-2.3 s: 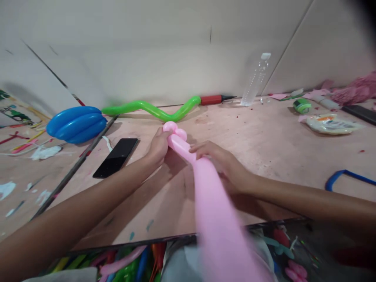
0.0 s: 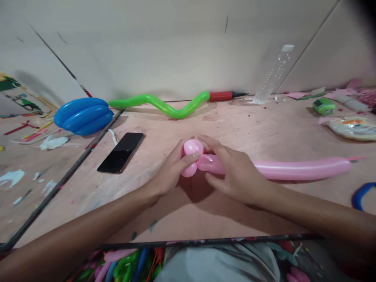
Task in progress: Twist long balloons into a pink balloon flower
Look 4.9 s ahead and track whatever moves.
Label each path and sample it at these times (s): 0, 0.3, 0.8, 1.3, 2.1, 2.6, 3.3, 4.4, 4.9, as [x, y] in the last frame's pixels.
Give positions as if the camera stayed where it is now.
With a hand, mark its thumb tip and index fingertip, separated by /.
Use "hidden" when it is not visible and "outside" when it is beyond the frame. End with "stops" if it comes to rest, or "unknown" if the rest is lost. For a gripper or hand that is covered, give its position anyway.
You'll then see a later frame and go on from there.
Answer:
long pink balloon: [261, 170] [263, 166] [264, 166] [270, 168] [266, 167] [268, 166] [264, 155] [269, 168] [274, 173]
left hand: [200, 151]/[202, 141] [198, 152]/[201, 145] [203, 155]/[203, 146] [200, 157]/[203, 148] [208, 173]/[211, 160] [199, 155]/[206, 152] [193, 152]/[197, 151] [207, 166]/[210, 141] [201, 159]/[207, 141]
right hand: [212, 173]/[198, 138] [209, 171]/[197, 142] [211, 168]/[198, 143] [212, 163]/[187, 144] [195, 172]/[207, 155] [211, 164]/[197, 145] [215, 168]/[207, 158] [209, 173]/[209, 165] [208, 164]/[205, 161]

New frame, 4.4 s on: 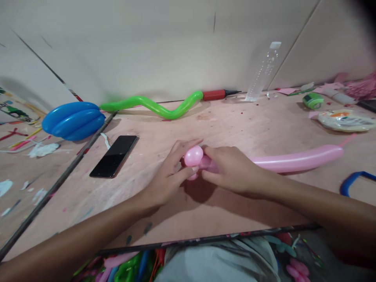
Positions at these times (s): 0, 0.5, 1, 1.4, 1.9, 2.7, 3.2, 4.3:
long pink balloon: [260, 163] [264, 168] [272, 175] [262, 169] [219, 165] [206, 162] [215, 160] [210, 148]
left hand: [199, 165]/[202, 140] [193, 158]/[199, 139] [192, 156]/[198, 138] [201, 162]/[201, 137] [178, 141]/[175, 132] [191, 170]/[194, 156] [169, 168]/[169, 170] [178, 167]/[176, 154]
right hand: [203, 171]/[202, 164] [200, 163]/[198, 159] [200, 166]/[197, 156] [203, 162]/[198, 151] [204, 169]/[199, 146] [213, 170]/[211, 165] [244, 154]/[237, 156] [235, 147]/[239, 148]

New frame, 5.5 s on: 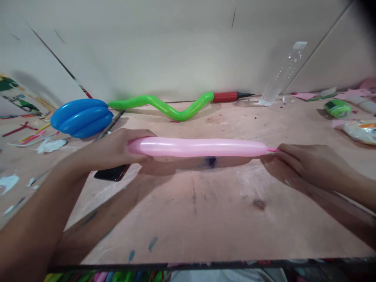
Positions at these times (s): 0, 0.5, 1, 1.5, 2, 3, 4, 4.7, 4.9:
long pink balloon: [200, 147] [217, 158] [220, 173] [217, 178] [218, 181] [216, 152] [208, 171] [222, 156] [230, 150]
left hand: [150, 156]/[155, 145] [169, 170]/[176, 164] [193, 180]/[189, 175] [198, 186]/[196, 177] [198, 186]/[200, 180] [212, 141]/[203, 126] [194, 170]/[209, 146] [201, 153]/[201, 133] [212, 152]/[195, 129]
right hand: [276, 153]/[283, 160] [287, 147]/[269, 131] [231, 174]/[230, 176] [217, 185]/[215, 178] [222, 183]/[220, 183] [201, 165]/[209, 163] [195, 185]/[202, 192] [208, 165]/[209, 152] [210, 159]/[216, 136]

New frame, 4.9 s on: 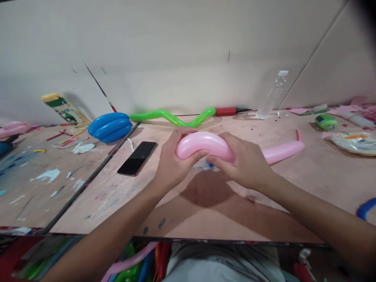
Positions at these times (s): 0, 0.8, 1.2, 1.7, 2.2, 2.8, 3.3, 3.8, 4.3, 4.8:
long pink balloon: [222, 150] [260, 161] [257, 163] [220, 153] [244, 173] [244, 174] [207, 161] [223, 155] [224, 173] [219, 148]
left hand: [208, 150]/[197, 134] [217, 158]/[213, 160] [214, 158]/[208, 162] [201, 145]/[199, 141] [193, 137]/[207, 142] [199, 145]/[210, 152] [185, 132]/[190, 136] [203, 164]/[205, 150] [205, 186]/[208, 172] [221, 152]/[214, 158]
right hand: [208, 157]/[213, 141] [210, 160]/[212, 166] [202, 167]/[210, 166] [210, 159]/[213, 158] [196, 169]/[200, 170] [204, 169]/[203, 175] [202, 169]/[200, 145] [226, 160]/[224, 155] [226, 177]/[226, 177] [217, 154]/[219, 150]

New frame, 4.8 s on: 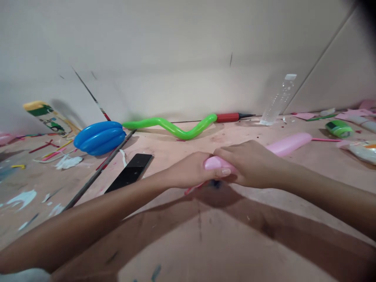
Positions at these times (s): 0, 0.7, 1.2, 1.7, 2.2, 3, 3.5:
long pink balloon: [226, 165] [257, 163] [257, 162] [218, 173] [231, 192] [242, 196] [240, 197]
left hand: [230, 174]/[220, 178] [220, 180]/[208, 191] [221, 178]/[218, 187] [204, 175]/[201, 185] unknown
right hand: [223, 172]/[225, 167] [218, 179]/[221, 185] [213, 184]/[216, 181] [211, 179]/[216, 174] [194, 160]/[193, 169] [177, 183]/[174, 176] [182, 187]/[176, 190]

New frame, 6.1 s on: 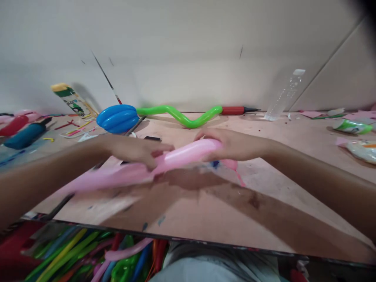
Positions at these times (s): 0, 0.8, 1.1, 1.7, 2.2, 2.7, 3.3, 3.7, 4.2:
long pink balloon: [164, 162] [197, 208] [187, 205] [170, 204] [168, 214] [170, 221] [169, 210] stops
right hand: [204, 158]/[197, 146] [220, 123]/[205, 139] [216, 135]/[197, 138] [210, 170]/[187, 152] [211, 172]/[201, 166] [217, 175]/[222, 178] [208, 164]/[204, 160] [219, 170]/[205, 163] [217, 176]/[201, 157]

